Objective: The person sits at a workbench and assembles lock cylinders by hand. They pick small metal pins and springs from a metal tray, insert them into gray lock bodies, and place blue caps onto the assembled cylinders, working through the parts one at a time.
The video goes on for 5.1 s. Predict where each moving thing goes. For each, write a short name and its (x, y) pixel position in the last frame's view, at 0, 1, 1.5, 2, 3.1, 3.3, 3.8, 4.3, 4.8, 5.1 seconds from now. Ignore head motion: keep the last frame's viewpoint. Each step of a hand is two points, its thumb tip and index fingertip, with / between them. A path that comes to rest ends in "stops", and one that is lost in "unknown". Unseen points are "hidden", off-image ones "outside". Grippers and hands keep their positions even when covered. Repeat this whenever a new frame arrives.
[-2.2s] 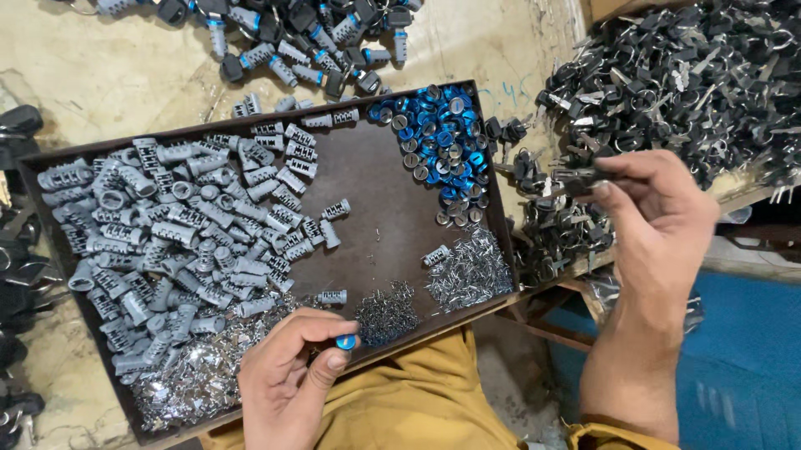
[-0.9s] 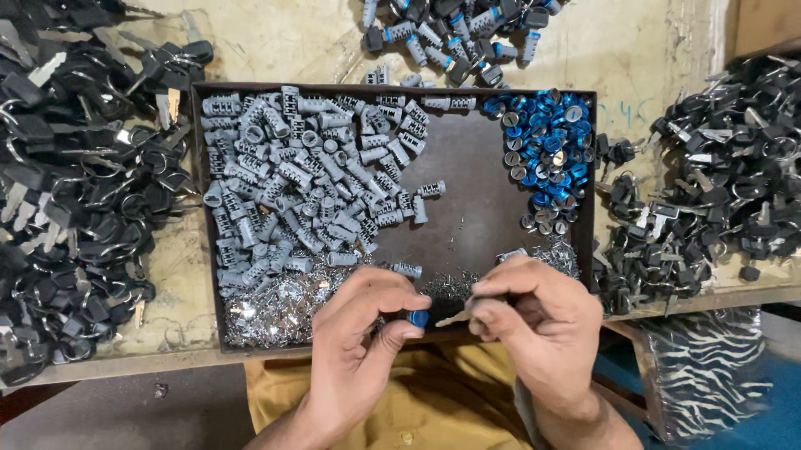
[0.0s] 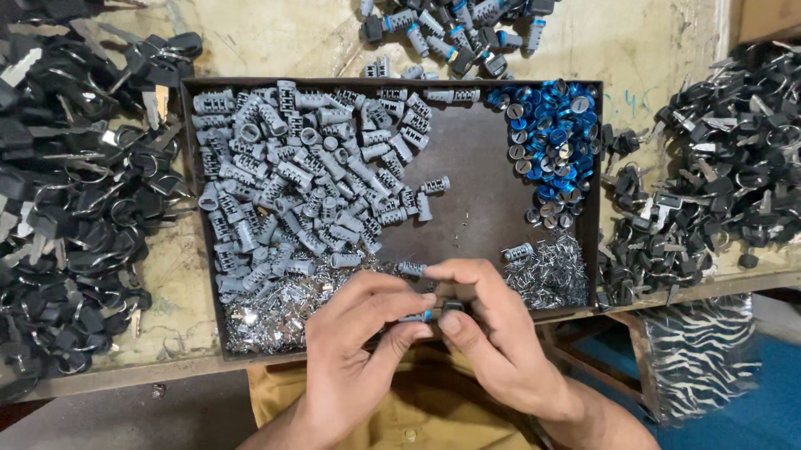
pair of black-headed keys on a ring: (451, 310) (487, 316) (491, 305) (482, 346) (477, 149) stops
gray lock cylinder with blue cap: (418, 316) (438, 351) (440, 343) (423, 333) (441, 147) stops
left hand: (430, 322)/(429, 298) (422, 334)/(437, 343) (426, 337)/(438, 336) (419, 333)/(425, 326) (346, 325)/(337, 313) (328, 327)/(323, 315) (343, 339)/(332, 325) (298, 334)/(279, 311) (326, 334)/(299, 284) (351, 346)/(358, 278)
right hand: (447, 316)/(439, 281) (415, 379)/(435, 319) (425, 375)/(437, 318) (447, 370)/(443, 304) (438, 270)/(425, 246) (392, 312)/(371, 294) (399, 297)/(377, 285) (399, 297)/(391, 287) (404, 300)/(395, 291) (396, 299)/(388, 290)

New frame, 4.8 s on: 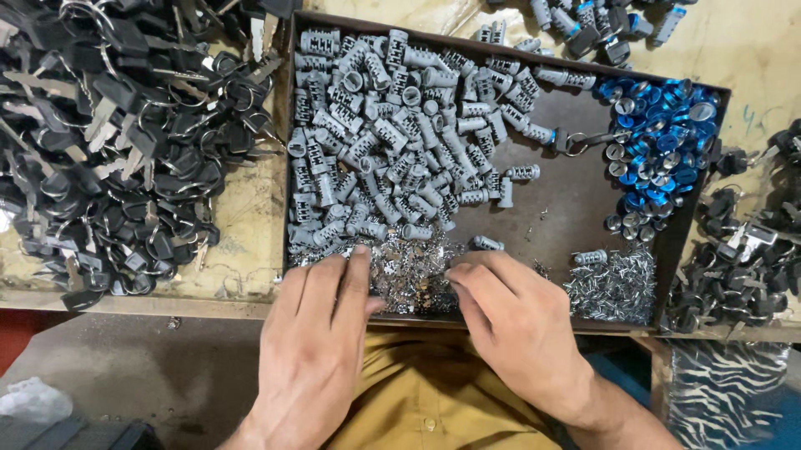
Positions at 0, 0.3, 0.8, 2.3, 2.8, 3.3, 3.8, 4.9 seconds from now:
tiny metal shutter plate: hidden hidden hidden (256, 314) (319, 322) (446, 372) hidden hidden
left hand: (379, 304)/(363, 250) (401, 320)/(422, 254) (406, 315)/(415, 266) (244, 326)/(254, 322) (310, 323)/(302, 318) (438, 382)/(438, 365) (446, 341)/(436, 340) (474, 322)/(464, 323)
right hand: (461, 285)/(456, 274) (453, 282)/(449, 272) (459, 282)/(452, 270) (413, 341)/(401, 326) (413, 329)/(411, 324) (453, 373)/(459, 373) (545, 260)/(562, 238) (563, 247)/(570, 235)

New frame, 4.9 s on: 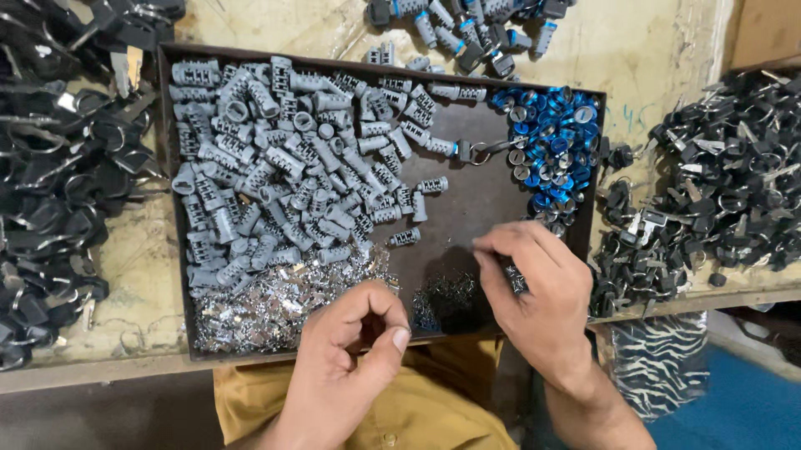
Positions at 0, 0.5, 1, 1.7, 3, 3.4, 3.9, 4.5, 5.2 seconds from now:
tiny metal shutter plate: hidden (407, 326) (428, 335) (431, 337) (435, 350) (432, 344) (414, 337) (323, 345) (309, 355)
left hand: (406, 337)/(396, 339) (400, 334)/(396, 335) (422, 337)/(416, 341) (425, 338)/(418, 344) (425, 352)/(421, 354) (423, 352)/(416, 350) (406, 346)/(403, 345) (310, 348)/(309, 336) (295, 363)/(293, 353)
right hand: (482, 251)/(485, 240) (482, 257)/(483, 238) (458, 330)/(453, 321) (441, 340)/(449, 327) (452, 353)/(450, 344) (449, 353)/(449, 339) (496, 318)/(496, 292) (453, 371)/(453, 357) (426, 335)/(426, 314)

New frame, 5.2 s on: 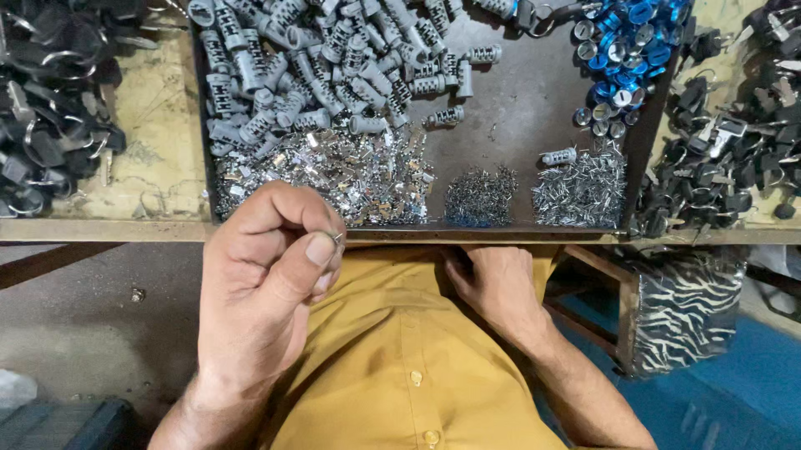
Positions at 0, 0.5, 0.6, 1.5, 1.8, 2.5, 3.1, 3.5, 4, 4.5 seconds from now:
tiny metal shutter plate: (337, 238) (342, 249) (343, 250) (347, 251) (394, 252) hidden hidden hidden hidden (478, 237)
left hand: (322, 243)/(320, 234) (330, 250)/(327, 242) (328, 251)/(326, 243) (339, 252)/(336, 247) (386, 252)/(383, 247) (424, 245)/(420, 239) (426, 245)/(422, 242) (428, 247)/(424, 242) (441, 254)/(435, 251) (467, 230)/(465, 236)
right hand: (450, 260)/(452, 240) (406, 288)/(406, 272) (402, 289)/(403, 275) (412, 308)/(416, 294) (537, 159)/(541, 148) (557, 183)/(560, 158) (610, 197)/(613, 170) (615, 213)/(613, 191) (625, 194)/(631, 188) (486, 242)/(502, 228)

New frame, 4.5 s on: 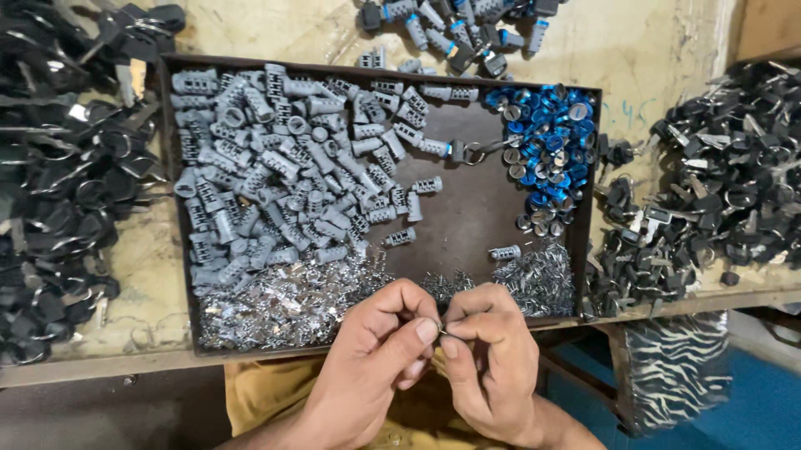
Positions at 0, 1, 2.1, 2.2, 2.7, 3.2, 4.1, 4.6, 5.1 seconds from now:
gray slotted lock body: (504, 252) (504, 252) (504, 252) (504, 252) (488, 310) (456, 333) (439, 336) hidden hidden
left hand: (430, 325)/(429, 331) (442, 327)/(440, 326) (438, 327)/(435, 328) (433, 324)/(430, 327) (444, 330)/(437, 337) (435, 337)/(428, 341) (423, 356)/(429, 333) (384, 339)/(381, 329) (417, 339)/(415, 326)
right hand: (449, 335)/(460, 325) (449, 335)/(466, 327) (514, 290)/(533, 264) (537, 271)/(548, 243) (488, 326)/(488, 291) (462, 332)/(458, 312) (420, 346)/(444, 317) (537, 173)/(539, 160) (515, 259)/(506, 242)

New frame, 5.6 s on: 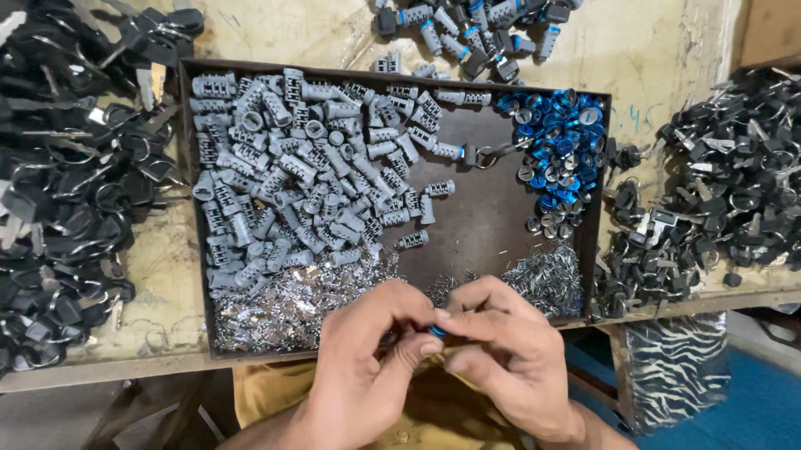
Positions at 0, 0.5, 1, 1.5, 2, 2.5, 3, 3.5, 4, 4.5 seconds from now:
pair of black-headed keys on a ring: (484, 155) (484, 155) (473, 335) hidden hidden hidden hidden hidden hidden hidden
gray lock cylinder with blue cap: (449, 151) (449, 151) (426, 340) hidden hidden hidden hidden hidden hidden hidden
blue lock cap: (437, 331) (421, 313) (416, 308) hidden hidden hidden hidden hidden hidden hidden
gray slotted lock body: (413, 239) (413, 239) (413, 239) (413, 239) (413, 239) (411, 214) (414, 208) stops
gray slotted lock body: (439, 189) (439, 189) (439, 189) (439, 189) (439, 189) (439, 174) (462, 155) stops
left hand: (434, 337)/(422, 310) (419, 317)/(425, 304) (415, 316)/(419, 297) (422, 347)/(437, 320) (358, 326)/(350, 310) (354, 330)/(352, 323) (348, 338)/(343, 330) (381, 335)/(378, 326) (378, 330)/(377, 325) (397, 313)/(392, 308)
right hand: (455, 362)/(449, 322) (513, 206)/(532, 152) (487, 328)/(482, 305) (451, 343)/(455, 305) (505, 241)/(507, 206) (427, 218)/(427, 205) (438, 242)/(432, 233) (425, 247)/(425, 236) (429, 243)/(418, 230) (429, 292)/(432, 280)

